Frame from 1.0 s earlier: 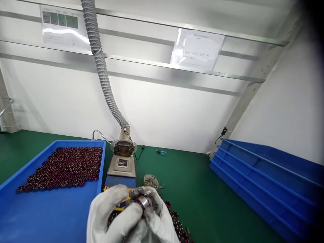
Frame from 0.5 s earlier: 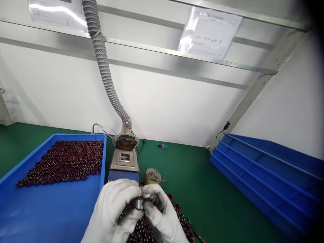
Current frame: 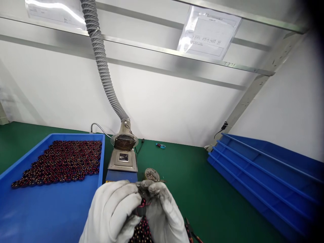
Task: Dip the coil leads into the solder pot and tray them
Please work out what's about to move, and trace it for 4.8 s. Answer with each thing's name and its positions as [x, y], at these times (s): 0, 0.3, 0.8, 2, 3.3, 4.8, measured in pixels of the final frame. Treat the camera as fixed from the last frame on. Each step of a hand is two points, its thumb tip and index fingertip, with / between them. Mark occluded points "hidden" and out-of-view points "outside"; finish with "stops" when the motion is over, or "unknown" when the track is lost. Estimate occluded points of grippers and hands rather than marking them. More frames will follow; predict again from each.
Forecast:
ring coil with red copper windings: [141, 208] [142, 207] [139, 200] [125, 204] [131, 204] [125, 208]
left hand: [133, 212]/[138, 197] [134, 211]/[137, 198] [137, 217]/[140, 195] [105, 187]/[109, 189] [119, 210]/[125, 204] [113, 194]/[112, 193]
right hand: [164, 194]/[156, 193] [152, 205]/[154, 203] [136, 203]/[137, 188] [128, 200]/[127, 191] [137, 193]/[132, 191] [127, 211]/[128, 212]

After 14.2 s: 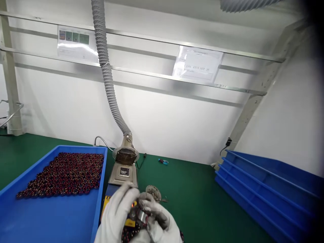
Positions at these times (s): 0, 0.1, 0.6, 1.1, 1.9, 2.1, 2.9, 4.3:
ring coil with red copper windings: [142, 216] [138, 217] [132, 215] [126, 208] [126, 211] [125, 211] [122, 207] [126, 217]
left hand: [134, 220]/[132, 194] [130, 220]/[135, 198] [127, 215]/[130, 201] [118, 210]/[125, 198] [110, 198]/[114, 194] [118, 210]/[120, 210] [114, 205]/[116, 192] [114, 220]/[120, 219]
right hand: [150, 217]/[143, 207] [146, 218]/[140, 208] [147, 206]/[141, 206] [126, 208]/[128, 198] [128, 210]/[127, 201] [126, 211]/[127, 201] [127, 210]/[127, 201] [131, 211]/[131, 202]

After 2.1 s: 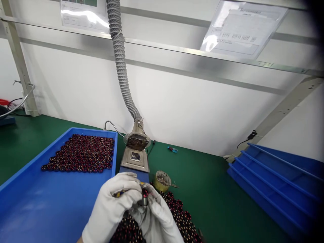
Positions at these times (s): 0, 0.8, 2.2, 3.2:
ring coil with red copper windings: [144, 197] [140, 193] [145, 203] [143, 204]
left hand: [137, 196]/[140, 197] [132, 191]/[135, 178] [134, 205]/[141, 206] [142, 191]/[146, 187]
right hand: [144, 196]/[143, 186] [145, 195]/[144, 187] [150, 197]/[148, 188] [141, 207]/[141, 208]

